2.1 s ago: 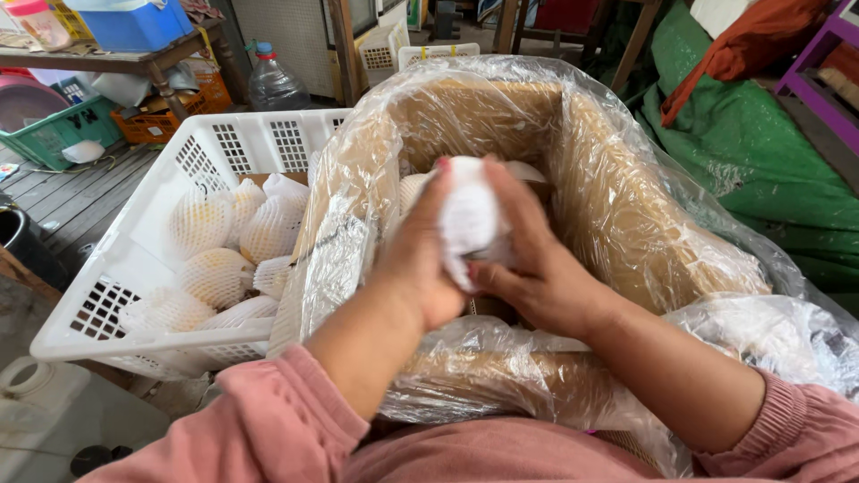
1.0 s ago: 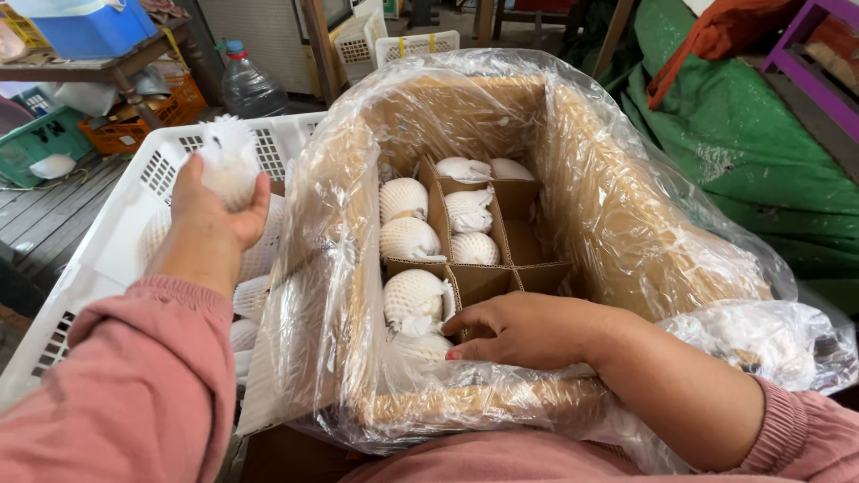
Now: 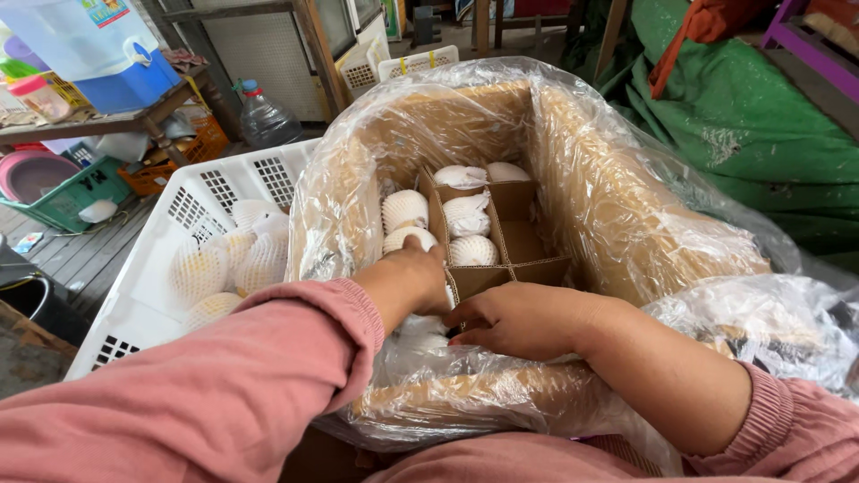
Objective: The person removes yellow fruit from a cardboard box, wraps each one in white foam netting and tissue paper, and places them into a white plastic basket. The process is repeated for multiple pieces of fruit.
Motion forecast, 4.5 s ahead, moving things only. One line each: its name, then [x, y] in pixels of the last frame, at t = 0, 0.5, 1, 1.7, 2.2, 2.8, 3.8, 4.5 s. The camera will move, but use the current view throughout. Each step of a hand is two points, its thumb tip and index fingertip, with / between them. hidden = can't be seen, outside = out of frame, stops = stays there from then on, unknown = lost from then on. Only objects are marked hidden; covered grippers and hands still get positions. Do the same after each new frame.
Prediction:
yellow pear with long stem: hidden hidden [448, 219] [472, 216] [458, 226] [502, 218] [489, 210] [469, 235]
white tissue and foam net wrapper: hidden hidden [447, 220] [474, 219] [451, 230] [486, 226] [500, 256] [474, 255]
left hand: [443, 315]/[430, 250] [441, 320]/[430, 267] [427, 200]/[450, 201] [437, 197]/[452, 199] [389, 197]/[423, 195] [456, 229]/[448, 217] [472, 244]/[472, 176] [445, 195]/[440, 178]
right hand: [459, 346]/[449, 328] [453, 344]/[445, 326] [506, 176]/[496, 178] [513, 170]/[478, 194] [502, 181]/[475, 196] [512, 183]/[490, 195] [519, 165]/[462, 194] [490, 180]/[442, 220]

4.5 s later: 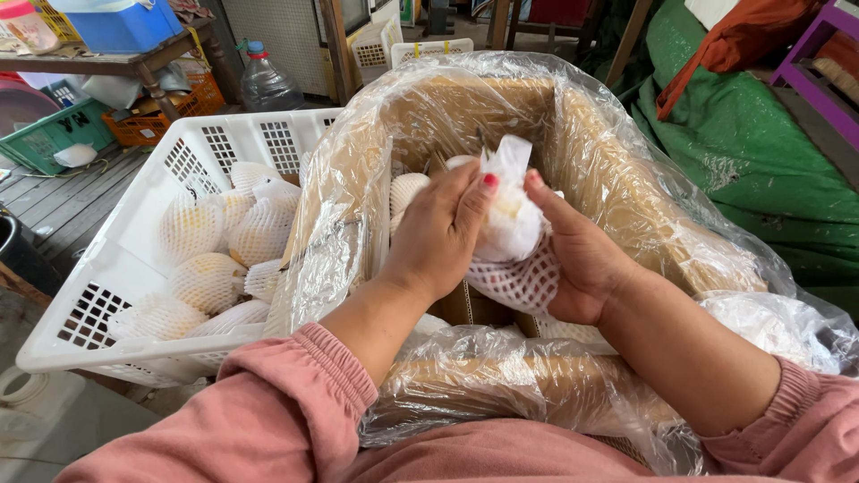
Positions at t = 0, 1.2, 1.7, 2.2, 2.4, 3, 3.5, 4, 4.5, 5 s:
yellow pear with long stem: [507, 221] [512, 210] [529, 218] [555, 204] [560, 197] [532, 191] [539, 190] [514, 223] [392, 177] [416, 206]
white tissue and foam net wrapper: [511, 241] [502, 244] [516, 260] [524, 246] [532, 247] [551, 227] [515, 250] [542, 184] [534, 218] [555, 216]
left hand: [490, 178]/[477, 162] [415, 183]/[424, 186] [505, 163]/[481, 128] [463, 179]/[439, 201] [462, 188]/[456, 197] [552, 236]/[524, 195] [479, 309]/[490, 307] [551, 204]/[497, 164] [332, 161]/[417, 155] [370, 128]/[474, 201]
right hand: [533, 170]/[475, 204] [554, 169]/[481, 199] [546, 171]/[478, 212] [592, 194]/[513, 201] [615, 156]/[508, 202] [560, 158]/[511, 179] [578, 172]/[513, 182] [570, 179]/[519, 192] [604, 178]/[540, 172] [616, 170]/[558, 159]

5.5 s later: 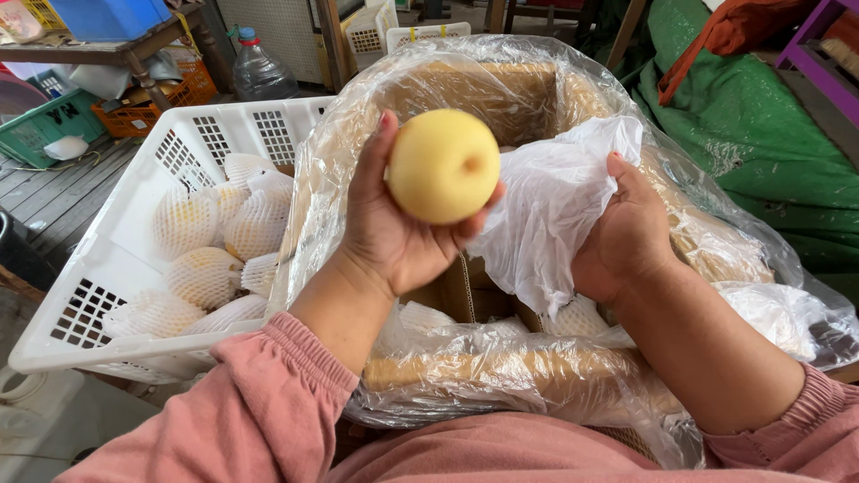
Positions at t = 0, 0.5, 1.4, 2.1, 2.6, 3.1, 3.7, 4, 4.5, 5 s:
yellow pear with long stem: [443, 166] [500, 201] [515, 205] stops
white tissue and foam net wrapper: [553, 208] [521, 255] [537, 247] [536, 243] [536, 249] [532, 260] stops
left hand: [381, 117]/[479, 142] [537, 243]/[509, 143] [534, 246]/[513, 175] [537, 247]/[512, 173] [538, 250]/[519, 173] [536, 253]/[530, 165] [536, 246]/[505, 169] [533, 249]/[525, 168] [534, 242]/[501, 174] [534, 246]/[516, 173]
right hand: [607, 155]/[534, 157] [534, 164]/[473, 188] [548, 183]/[504, 195] [551, 185]/[508, 195] [550, 181]/[505, 189] [544, 178]/[500, 195] [550, 176]/[506, 191] [542, 176]/[496, 197] stops

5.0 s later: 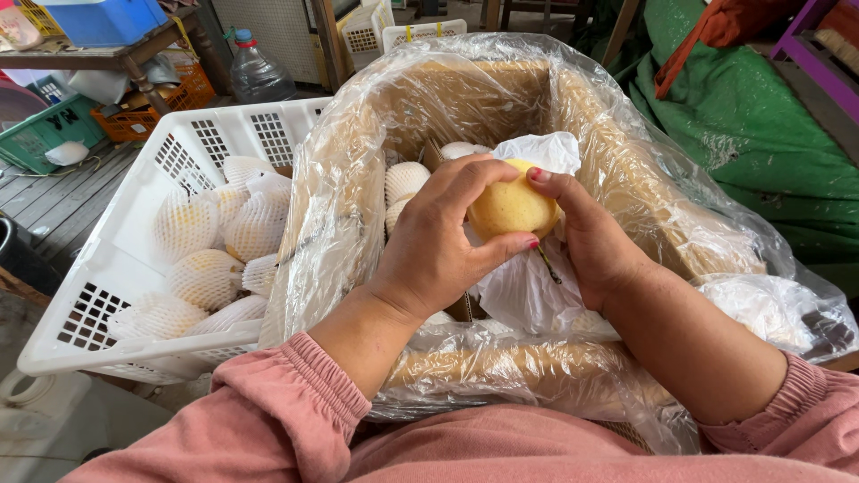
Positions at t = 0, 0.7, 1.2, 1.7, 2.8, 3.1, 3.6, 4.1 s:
yellow pear with long stem: [513, 203] [518, 200] [517, 200] [516, 199] [511, 203] [507, 208] [498, 202] [442, 182]
white tissue and foam net wrapper: [532, 252] [532, 250] [535, 242] [536, 234] [533, 241] [528, 245] [526, 247] [497, 238]
left hand: [532, 241]/[513, 169] [535, 242]/[527, 161] [534, 242]/[510, 165] [530, 241]/[504, 175] [524, 242]/[499, 175] [521, 244]/[493, 179] [495, 202]/[489, 156] [391, 162]/[429, 170]
right hand: [540, 173]/[497, 192] [549, 170]/[500, 184] [546, 176]/[503, 190] [538, 180]/[502, 190] [530, 182]/[500, 194] [528, 183]/[497, 198] [547, 161]/[488, 188] [515, 216]/[504, 215]

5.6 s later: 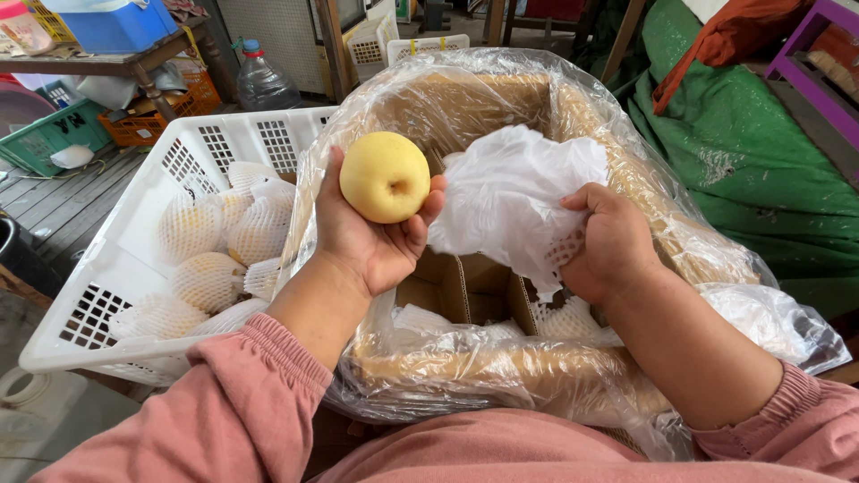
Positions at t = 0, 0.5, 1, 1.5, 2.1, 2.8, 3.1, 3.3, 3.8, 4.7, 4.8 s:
yellow pear with long stem: [385, 177] [469, 193] [478, 204] [477, 205] [479, 208] [478, 202] [486, 201] [485, 201] [451, 189] [475, 196] [479, 193]
white tissue and foam net wrapper: [521, 204] [523, 200] [525, 205] [523, 200] [524, 198] [522, 195] [523, 191] [523, 192] [524, 204] [540, 207] [538, 200]
left hand: [325, 143]/[417, 161] [402, 164]/[488, 185] [422, 168]/[496, 201] [422, 173]/[491, 202] [426, 176]/[496, 205] [421, 166]/[495, 199] [427, 161]/[498, 192] [427, 160]/[498, 193] [393, 161]/[480, 178] [504, 233]/[461, 143] [510, 232]/[466, 138]
right hand: [569, 195]/[541, 189] [526, 199]/[505, 189] [512, 209]/[500, 203] [509, 204]/[500, 206] [505, 202]/[497, 208] [513, 206]/[498, 215] [526, 213]/[512, 215] [522, 213]/[508, 215] [565, 178]/[507, 182] [559, 183]/[506, 183] [557, 178]/[503, 182]

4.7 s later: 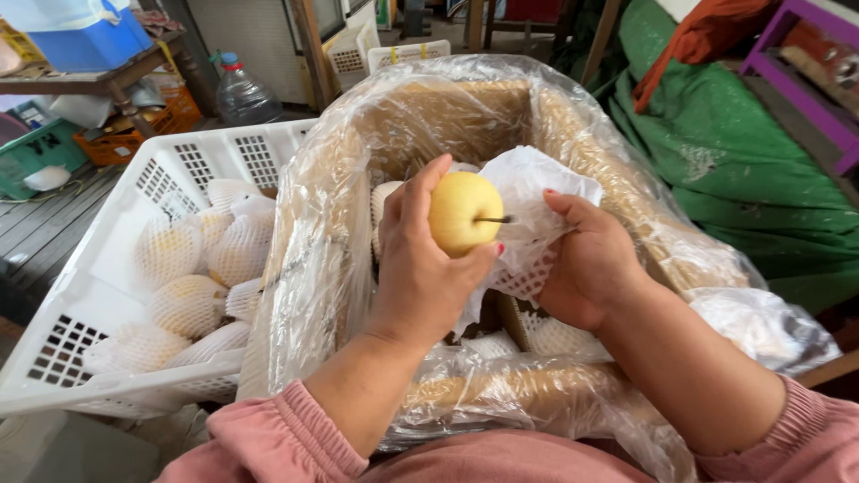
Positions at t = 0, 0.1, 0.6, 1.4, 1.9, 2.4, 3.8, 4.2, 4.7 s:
yellow pear with long stem: [463, 215] [467, 212] [495, 228] [513, 228] [492, 240] [499, 234] [523, 209] [479, 209] [317, 158]
white tissue and foam net wrapper: [530, 221] [527, 215] [460, 205] [482, 210] [490, 202] [496, 203] [520, 198] [479, 206] [317, 161]
left hand: [494, 250]/[447, 162] [500, 250]/[452, 157] [519, 265]/[511, 167] [431, 198]/[478, 205] [393, 176]/[451, 186] [356, 181]/[407, 195] [558, 243]/[539, 247] [469, 185]/[452, 169] [239, 119]/[323, 101]
right hand: [548, 197]/[494, 198] [546, 193]/[492, 197] [544, 190]/[487, 200] [565, 229]/[493, 213] [526, 261]/[489, 219] [529, 252]/[485, 220] [523, 227]/[517, 197] [491, 245]/[507, 138] [397, 282]/[370, 181]

